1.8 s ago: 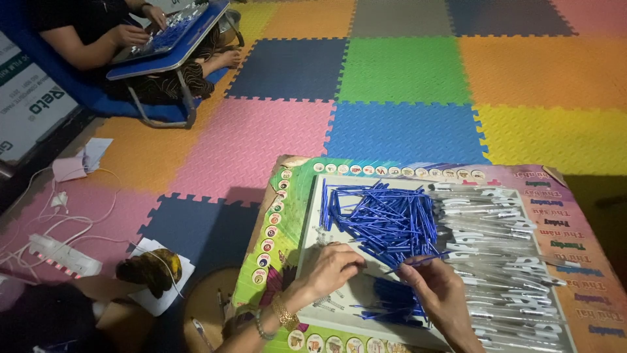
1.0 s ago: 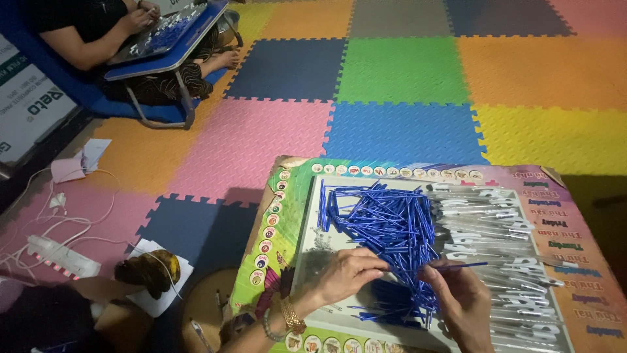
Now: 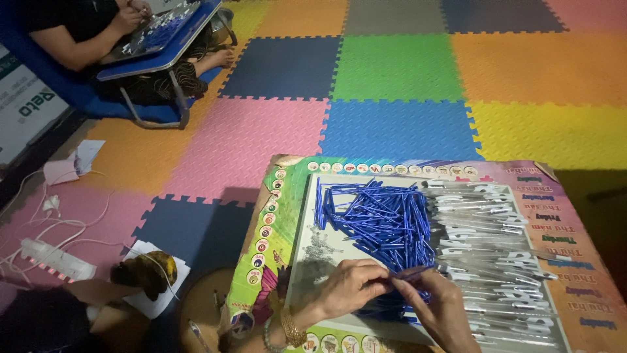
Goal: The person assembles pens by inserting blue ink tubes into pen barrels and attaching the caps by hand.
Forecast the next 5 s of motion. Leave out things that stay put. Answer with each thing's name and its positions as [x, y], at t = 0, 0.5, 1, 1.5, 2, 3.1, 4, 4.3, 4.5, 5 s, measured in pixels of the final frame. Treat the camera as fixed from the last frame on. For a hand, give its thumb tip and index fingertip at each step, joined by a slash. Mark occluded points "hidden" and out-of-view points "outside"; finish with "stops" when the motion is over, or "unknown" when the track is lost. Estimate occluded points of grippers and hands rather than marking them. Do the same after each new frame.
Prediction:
blue ink tube: [415, 272] [390, 265] [350, 239] [340, 239] [352, 240] hidden hidden hidden hidden hidden
clear pen barrel with white clip: hidden [504, 266] [468, 273] [414, 263] [382, 263] [334, 245] [338, 257] [351, 263] [352, 267] [354, 276]
left hand: [390, 287]/[391, 282] [386, 286]/[388, 278] [375, 261]/[375, 256] [372, 257]/[372, 252] [370, 253]/[372, 242] [336, 247]/[345, 230] [357, 264]/[356, 260] [357, 271]/[365, 250] [361, 274]/[368, 257] [360, 285]/[368, 268]
right hand: [395, 287]/[394, 281] [490, 278]/[472, 269] [485, 275]/[513, 251] [432, 268]/[436, 262] [391, 265]/[380, 261] [380, 257]/[371, 244] [381, 282]/[375, 264] [411, 263]/[405, 253] [412, 264]/[405, 254] [398, 278]/[393, 267]

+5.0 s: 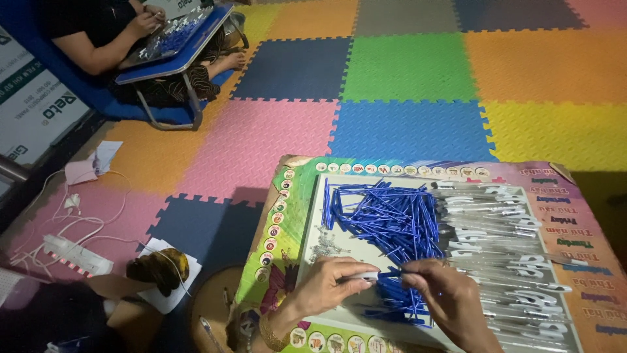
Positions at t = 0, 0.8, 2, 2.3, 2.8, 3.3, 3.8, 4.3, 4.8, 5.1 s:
clear pen barrel with white clip: [362, 277] [362, 280] [364, 287] [365, 289] [372, 292] [375, 280] [376, 284] [367, 280] stops
blue pen cap: [389, 275] [384, 279] [387, 288] [387, 289] [390, 291] [391, 277] [393, 281] [434, 266] [421, 266] [412, 269]
left hand: [368, 285]/[376, 269] [364, 288]/[372, 270] [369, 290]/[379, 274] [367, 295]/[380, 280] [372, 295]/[384, 300] [376, 289]/[387, 272] [378, 294]/[393, 284] [370, 287]/[381, 274] stops
right hand: [407, 280]/[402, 268] [395, 283]/[391, 278] [400, 284]/[403, 283] [401, 292]/[399, 286] [399, 291]/[392, 289] [400, 277]/[396, 262] [401, 284]/[397, 278] [428, 267]/[425, 270] [413, 269]/[413, 261] [407, 272]/[407, 267]

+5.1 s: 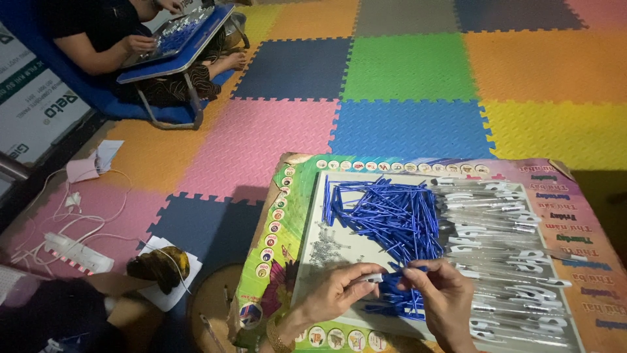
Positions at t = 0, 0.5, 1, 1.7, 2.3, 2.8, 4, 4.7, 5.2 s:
blue pen cap: [413, 270] [407, 272] [393, 280] [393, 282] [389, 278] hidden [393, 274] [392, 278] [408, 270]
left hand: [372, 286]/[383, 270] [372, 287]/[385, 278] [376, 289]/[386, 273] [383, 294]/[388, 273] [379, 290]/[380, 274] [378, 284]/[379, 272] [374, 288]/[380, 275] [377, 295]/[379, 276] [367, 288]/[379, 271]
right hand: [408, 273]/[408, 267] [410, 275]/[402, 261] [409, 279]/[408, 273] [399, 282]/[401, 284] [396, 276]/[394, 278] [399, 282]/[395, 265] [399, 276]/[392, 277] [399, 275]/[393, 281] [431, 262]/[421, 266]

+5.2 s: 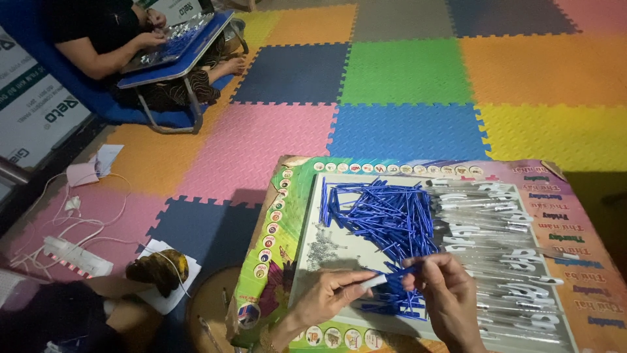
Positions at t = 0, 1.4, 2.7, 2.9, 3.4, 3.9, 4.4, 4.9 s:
blue pen cap: [406, 272] [412, 271] [402, 276] [403, 276] [400, 280] [393, 283] [385, 282] [386, 276]
left hand: [365, 290]/[377, 272] [364, 289]/[375, 275] [380, 288]/[393, 271] [378, 289]/[391, 271] [377, 293]/[381, 277] [381, 293]/[386, 275] [375, 289]/[379, 273] [376, 295]/[382, 277]
right hand: [429, 263]/[418, 268] [441, 263]/[433, 266] [421, 273]/[421, 271] [421, 278]/[422, 273] [409, 281]/[410, 274] [399, 284]/[401, 282] [387, 294]/[388, 275] [392, 285]/[387, 279]

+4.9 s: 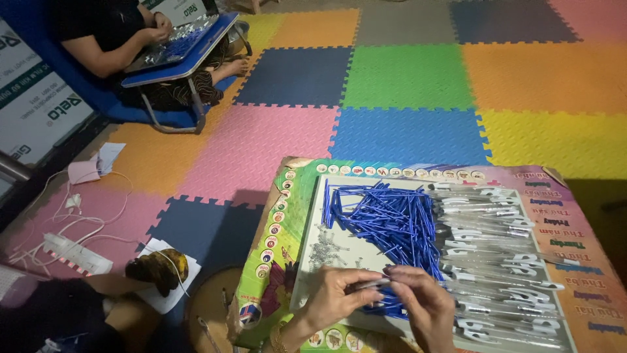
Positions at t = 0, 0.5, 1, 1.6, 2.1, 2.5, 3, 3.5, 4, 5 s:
left hand: [378, 298]/[384, 280] [372, 294]/[385, 290] [377, 293]/[385, 297] [378, 295]/[382, 303] [371, 291]/[376, 295] [371, 289]/[382, 295] [374, 291]/[382, 296] [374, 291]/[384, 293] [360, 289]/[368, 294] [364, 287]/[375, 294]
right hand: [394, 288]/[389, 282] [399, 285]/[393, 281] [400, 281]/[394, 272] [397, 285]/[391, 281] [397, 284]/[392, 272] [414, 272]/[403, 267] [393, 282]/[392, 278] [393, 284]/[390, 277] [392, 284]/[385, 276] [389, 276]/[380, 276]

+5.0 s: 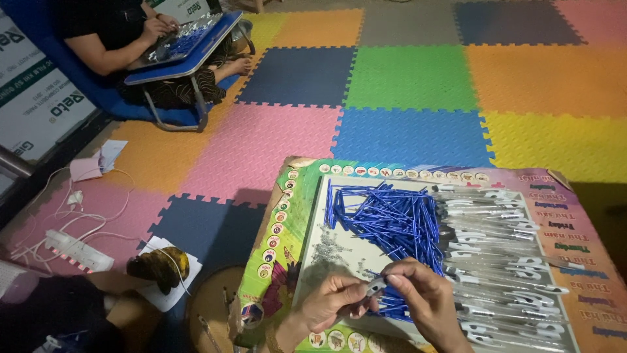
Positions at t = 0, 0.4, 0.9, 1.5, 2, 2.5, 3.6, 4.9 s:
clear pen barrel with white clip: [374, 286] [375, 286] [250, 250] [325, 293] [337, 302] [182, 301] hidden hidden
blue pen cap: [386, 278] [372, 280] [356, 281] [336, 283] hidden hidden hidden hidden
blue ink tube: hidden hidden hidden hidden hidden hidden [457, 307] [399, 287]
left hand: [365, 289]/[376, 297] [369, 294]/[376, 295] [253, 254]/[258, 261] [325, 294]/[335, 303] [335, 305]/[344, 316] [194, 295]/[189, 305] [362, 265]/[360, 268] [375, 277]/[372, 272]
right hand: [391, 279]/[381, 278] [389, 293]/[386, 283] [416, 268]/[412, 253] [338, 285]/[328, 276] [350, 296]/[349, 293] [406, 269]/[402, 260] [438, 290]/[433, 270] [382, 293]/[382, 287]

